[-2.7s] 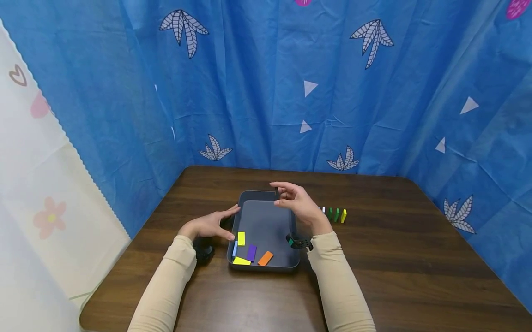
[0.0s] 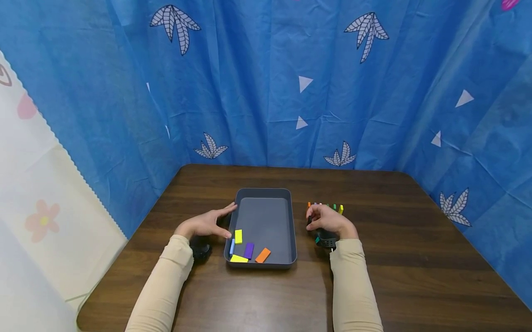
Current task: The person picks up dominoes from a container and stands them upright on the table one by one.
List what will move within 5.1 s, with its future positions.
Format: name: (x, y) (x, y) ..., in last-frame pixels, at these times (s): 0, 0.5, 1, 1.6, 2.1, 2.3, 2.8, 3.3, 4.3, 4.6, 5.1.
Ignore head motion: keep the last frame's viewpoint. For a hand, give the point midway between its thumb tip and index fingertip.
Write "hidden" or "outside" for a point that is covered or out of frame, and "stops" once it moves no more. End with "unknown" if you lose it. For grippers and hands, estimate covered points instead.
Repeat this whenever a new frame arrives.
right hand: (308, 225) (307, 229) (307, 230) (307, 230) (314, 222) (313, 212) (281, 198) (250, 203) (236, 231) (236, 234) (235, 236)

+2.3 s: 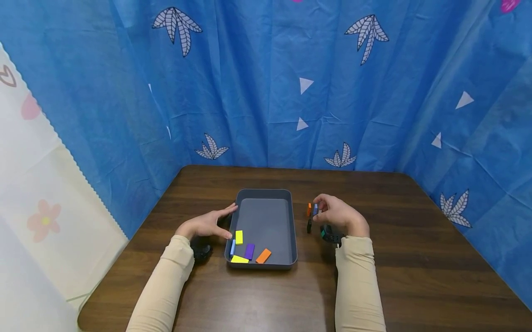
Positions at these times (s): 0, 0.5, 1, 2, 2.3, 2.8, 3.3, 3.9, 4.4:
right hand: (313, 213) (282, 198) (251, 203) (236, 232) (236, 235) (236, 237) (237, 238) (239, 234) (240, 229)

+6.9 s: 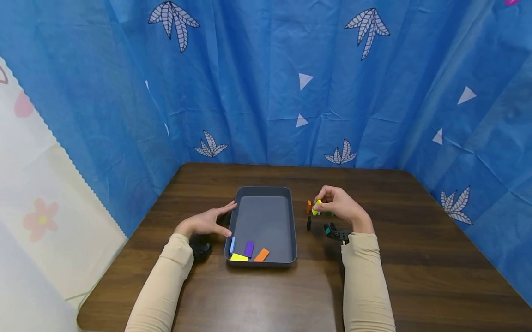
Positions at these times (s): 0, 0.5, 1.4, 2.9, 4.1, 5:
yellow domino: (317, 207) (319, 218) (317, 224) stops
right hand: (316, 207) (319, 217) (316, 224) (310, 202) (257, 247) (263, 255)

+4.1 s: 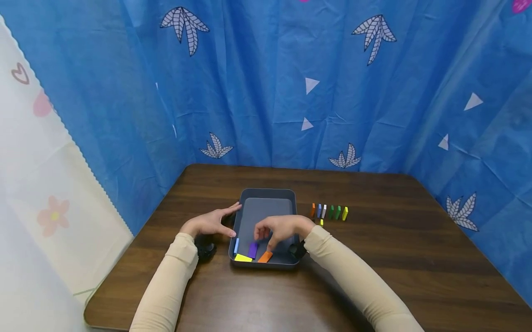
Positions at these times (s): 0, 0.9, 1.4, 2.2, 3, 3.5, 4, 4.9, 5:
orange domino: (265, 256) (265, 257) (262, 256) (257, 244) (264, 229) (276, 220) (289, 214) (315, 207) (318, 208)
right hand: (261, 248) (268, 256) (266, 257) (262, 244) (271, 229) (282, 220) (295, 214) (318, 204) (321, 205)

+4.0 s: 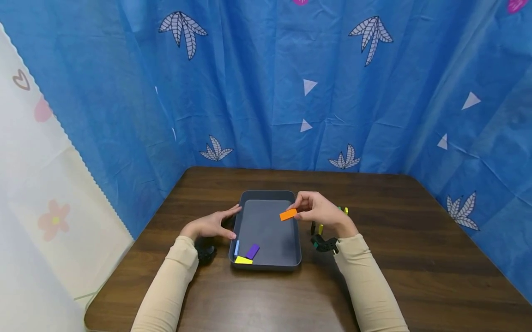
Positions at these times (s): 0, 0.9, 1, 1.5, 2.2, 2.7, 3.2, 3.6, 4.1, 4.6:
orange domino: (288, 215) (314, 208) (317, 209) (328, 212) (328, 224) (328, 227) stops
right hand: (294, 215) (318, 205) (320, 206) (331, 210) (331, 223) (330, 226) (329, 227) (329, 227) (327, 216) (302, 210)

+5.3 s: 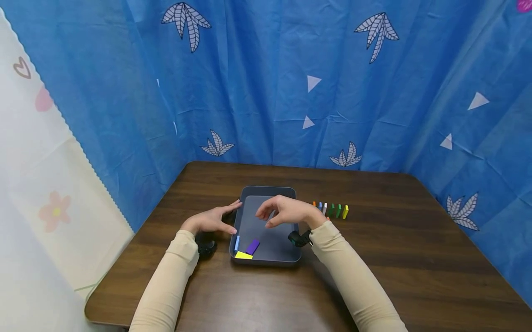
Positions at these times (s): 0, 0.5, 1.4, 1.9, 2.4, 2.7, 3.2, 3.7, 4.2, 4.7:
purple domino: (253, 247) (253, 247) (253, 247) (254, 247) (253, 246) (252, 246) (253, 242) (255, 234) (257, 225) (272, 216)
right hand: (260, 224) (251, 234) (253, 244) (254, 247) (254, 247) (254, 247) (255, 242) (255, 234) (258, 225) (273, 217)

